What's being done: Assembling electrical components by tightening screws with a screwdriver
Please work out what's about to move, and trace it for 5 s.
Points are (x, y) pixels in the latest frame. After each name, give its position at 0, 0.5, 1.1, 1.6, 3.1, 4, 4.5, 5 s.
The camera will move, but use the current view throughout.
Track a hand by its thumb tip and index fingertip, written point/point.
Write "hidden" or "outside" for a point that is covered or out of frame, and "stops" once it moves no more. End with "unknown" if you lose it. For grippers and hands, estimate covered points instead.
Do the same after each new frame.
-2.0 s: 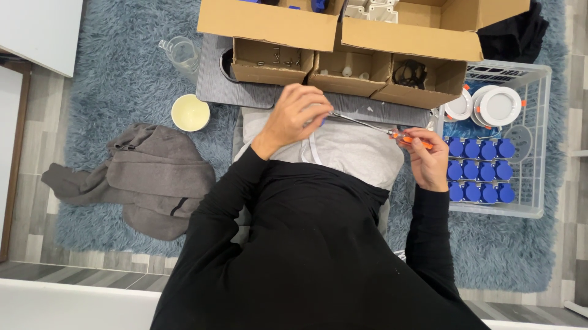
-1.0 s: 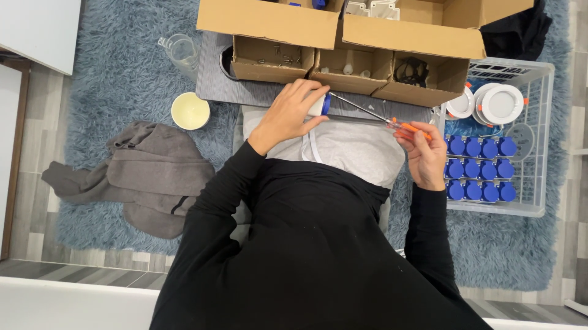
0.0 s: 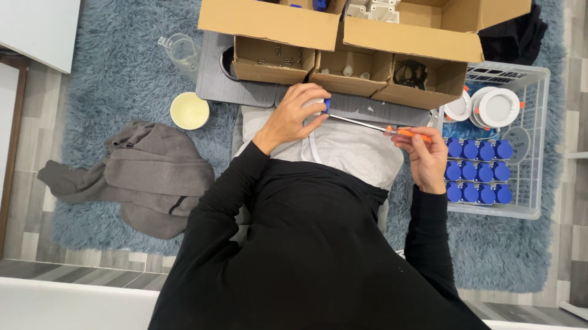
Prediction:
orange-handled screwdriver: (386, 130) (383, 134) (380, 133) (380, 133) (384, 134) (400, 130) (392, 124) (391, 130)
left hand: (328, 115)/(326, 110) (326, 115)/(327, 112) (322, 116)/(328, 112) (321, 116)/(327, 112) (324, 115)/(327, 110) (288, 63)/(290, 61) (326, 120)/(328, 93) (325, 125)/(331, 106)
right hand: (419, 135)/(414, 128) (403, 140)/(404, 130) (401, 138)/(403, 128) (400, 139)/(403, 127) (408, 134)/(402, 130) (426, 135)/(418, 131) (423, 135)/(418, 123) (428, 133)/(418, 127)

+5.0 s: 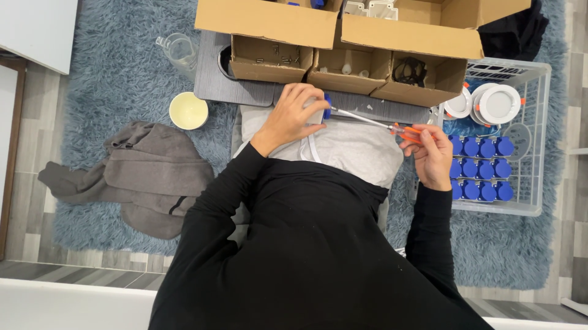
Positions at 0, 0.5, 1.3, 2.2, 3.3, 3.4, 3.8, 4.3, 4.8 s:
orange-handled screwdriver: (390, 128) (385, 132) (386, 132) (383, 138) (382, 133) stops
right hand: (427, 131)/(417, 125) (421, 133)/(412, 127) (416, 135)/(412, 128) (406, 140)/(401, 133) (404, 137)/(404, 128) (401, 139)/(404, 128) (404, 132)/(401, 129) stops

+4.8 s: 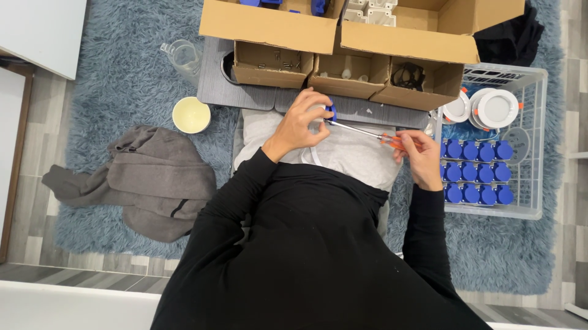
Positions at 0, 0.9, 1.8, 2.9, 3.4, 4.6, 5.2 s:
orange-handled screwdriver: (380, 138) (391, 136) (344, 157) (331, 157) (330, 157) (360, 153) (354, 154)
blue socket with hinged lid: (331, 113) (329, 114) (332, 111) (329, 112) (324, 109) (281, 112) (290, 124)
left hand: (322, 123)/(330, 117) (330, 121)/(334, 111) (272, 53)/(270, 53) (324, 130)/(337, 110) (324, 127)/(334, 106) (268, 102)/(286, 101) (304, 118)/(302, 119)
right hand: (405, 134)/(398, 131) (411, 142)/(415, 135) (364, 161)/(361, 152) (339, 160)/(345, 150) (339, 159)/(345, 149) (364, 162)/(365, 151) (360, 163)/(362, 153)

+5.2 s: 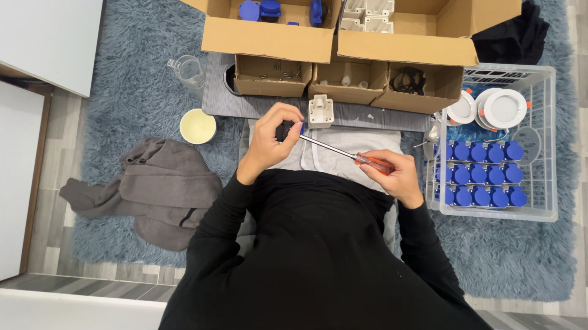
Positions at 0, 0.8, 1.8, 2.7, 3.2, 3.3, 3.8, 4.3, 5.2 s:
orange-handled screwdriver: (355, 158) (351, 162) (342, 161) (341, 161) (334, 165) (334, 164) (335, 162) (338, 161) (333, 164)
blue socket with hinged lid: (289, 131) (289, 133) (283, 126) (283, 124) (280, 122) stops
left hand: (301, 124)/(300, 125) (302, 123)/(299, 133) (298, 116)/(295, 128) (298, 116)/(291, 126) (297, 112)/(291, 126) stops
right hand: (362, 166)/(363, 157) (360, 167)/(357, 159) (346, 169)/(345, 158) (345, 170)/(346, 156) (341, 173)/(335, 164) (338, 174)/(336, 162) (342, 171)/(337, 160) (341, 170)/(342, 157) (335, 172)/(333, 163)

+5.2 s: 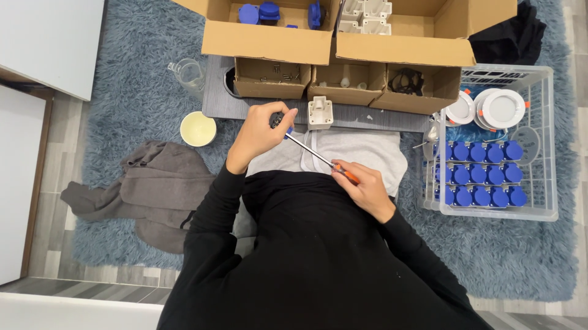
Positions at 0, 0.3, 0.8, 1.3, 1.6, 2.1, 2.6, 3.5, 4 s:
orange-handled screwdriver: (332, 166) (331, 167) (328, 168) (331, 164) (334, 163) (336, 160) (322, 155) stops
blue socket with hinged lid: (279, 122) (279, 124) (276, 122) (275, 128) (271, 124) (296, 140) (329, 162) (330, 176) (326, 175)
left hand: (294, 112)/(290, 127) (294, 113)/(289, 129) (293, 112)/(288, 128) (292, 120)/(288, 128) (289, 119)/(284, 122) (306, 151)/(307, 129) (332, 152)/(342, 149) (323, 159)/(333, 181) (321, 155)/(338, 164)
right hand: (334, 174)/(332, 165) (334, 175)/(333, 163) (339, 175)/(331, 170) (335, 173)/(334, 162) (338, 173)/(336, 160) (339, 166)/(342, 157) (317, 170)/(329, 141) (358, 160)/(336, 161) (322, 190)/(325, 157)

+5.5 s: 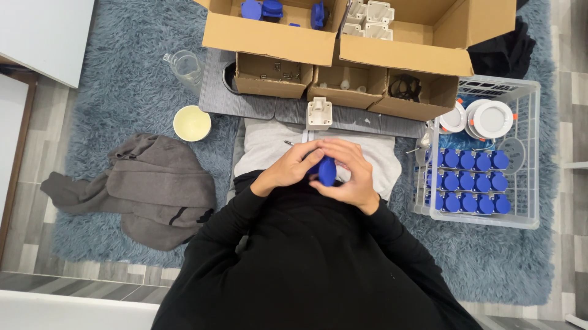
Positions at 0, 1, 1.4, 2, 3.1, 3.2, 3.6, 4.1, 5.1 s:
left hand: (321, 149)/(334, 155) (320, 160)/(341, 163) (318, 149)/(331, 167) (321, 153)/(332, 160) (321, 156)/(334, 164) (322, 155)/(331, 161) (326, 163)/(336, 156) (327, 156)/(340, 149) (316, 145)/(330, 154)
right hand: (309, 181)/(322, 148) (350, 172)/(331, 155) (320, 185)/(321, 154) (305, 178)/(321, 148) (315, 188)/(327, 154) (310, 180)/(325, 151) (310, 174)/(323, 149) (310, 171)/(328, 143) (312, 189)/(329, 150)

